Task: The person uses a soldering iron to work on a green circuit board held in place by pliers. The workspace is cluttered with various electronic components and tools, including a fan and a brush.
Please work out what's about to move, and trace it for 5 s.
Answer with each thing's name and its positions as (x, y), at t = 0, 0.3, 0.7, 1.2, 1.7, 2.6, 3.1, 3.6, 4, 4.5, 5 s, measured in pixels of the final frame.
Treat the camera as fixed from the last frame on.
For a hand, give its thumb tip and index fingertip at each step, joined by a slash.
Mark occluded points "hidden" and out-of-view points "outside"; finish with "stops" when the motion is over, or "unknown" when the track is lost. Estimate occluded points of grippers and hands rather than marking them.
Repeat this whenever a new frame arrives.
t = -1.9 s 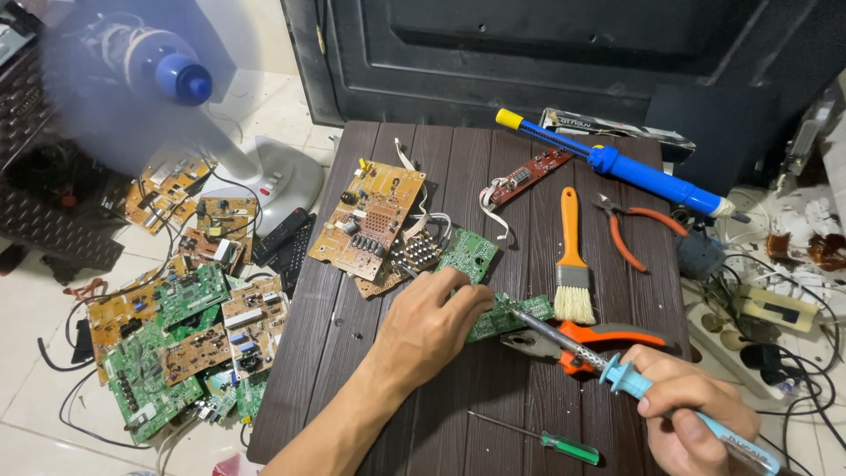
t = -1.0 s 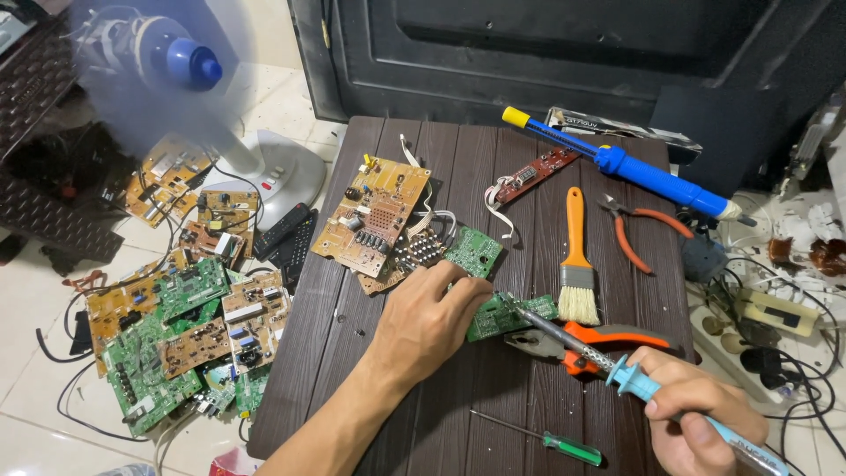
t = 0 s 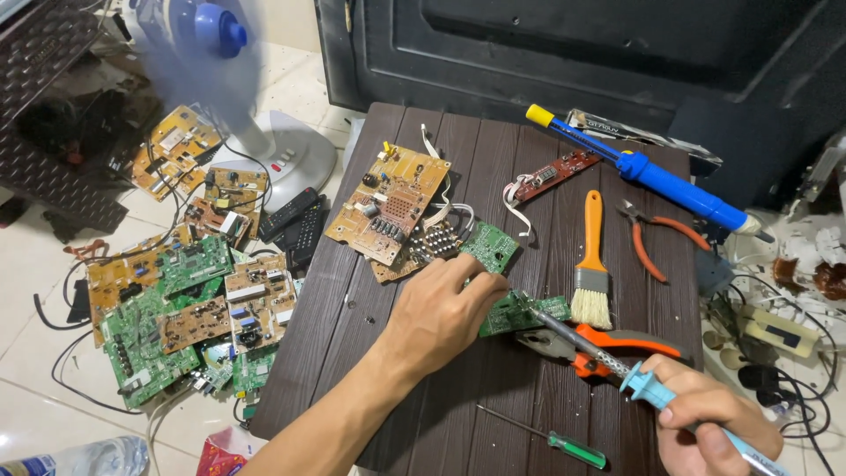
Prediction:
left hand: (506, 289)/(497, 283) (507, 293)/(497, 286) (508, 299)/(501, 291) (511, 304)/(502, 295) (513, 303)/(503, 294) (511, 303)/(502, 294) (499, 290)/(485, 286) (495, 293)/(487, 289) (507, 299)/(497, 301) (508, 298)/(498, 299) (504, 293)/(492, 295)

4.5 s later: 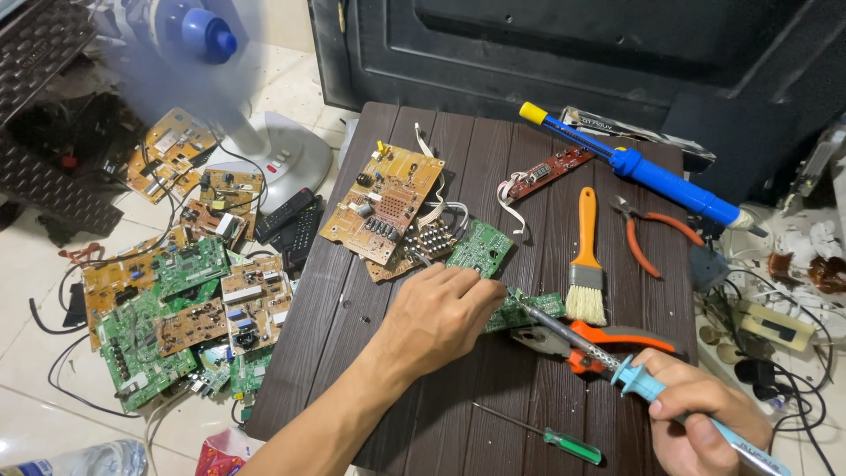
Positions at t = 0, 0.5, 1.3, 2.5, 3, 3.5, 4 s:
left hand: (503, 295)/(493, 296) (499, 290)/(487, 292) (474, 266)/(467, 276) (477, 268)/(469, 277) (491, 284)/(480, 288) stops

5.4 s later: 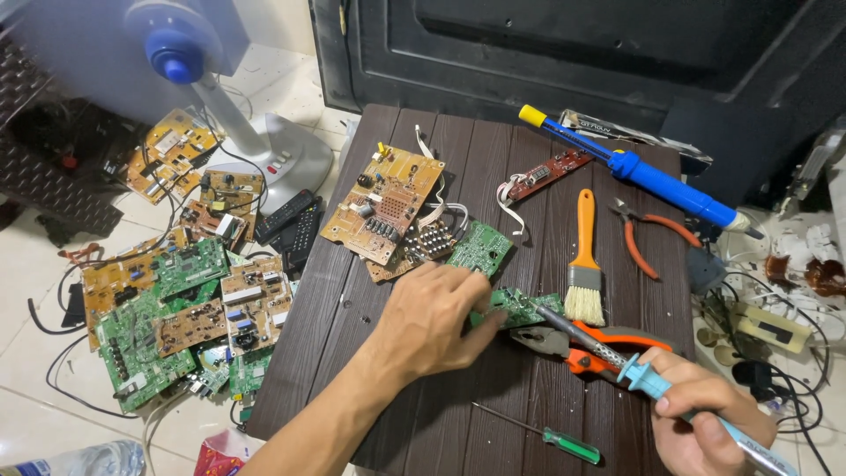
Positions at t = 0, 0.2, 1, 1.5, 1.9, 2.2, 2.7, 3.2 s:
left hand: (504, 313)/(475, 311) (508, 320)/(493, 311) (516, 320)/(510, 303) (516, 319)/(503, 306) stops
right hand: (706, 413)/(664, 405) (711, 414)/(668, 404) (713, 415)/(669, 407) (711, 412)/(664, 413) (667, 403)/(676, 423) (692, 417)/(667, 419) (684, 419)/(666, 417) (689, 434)/(669, 420)

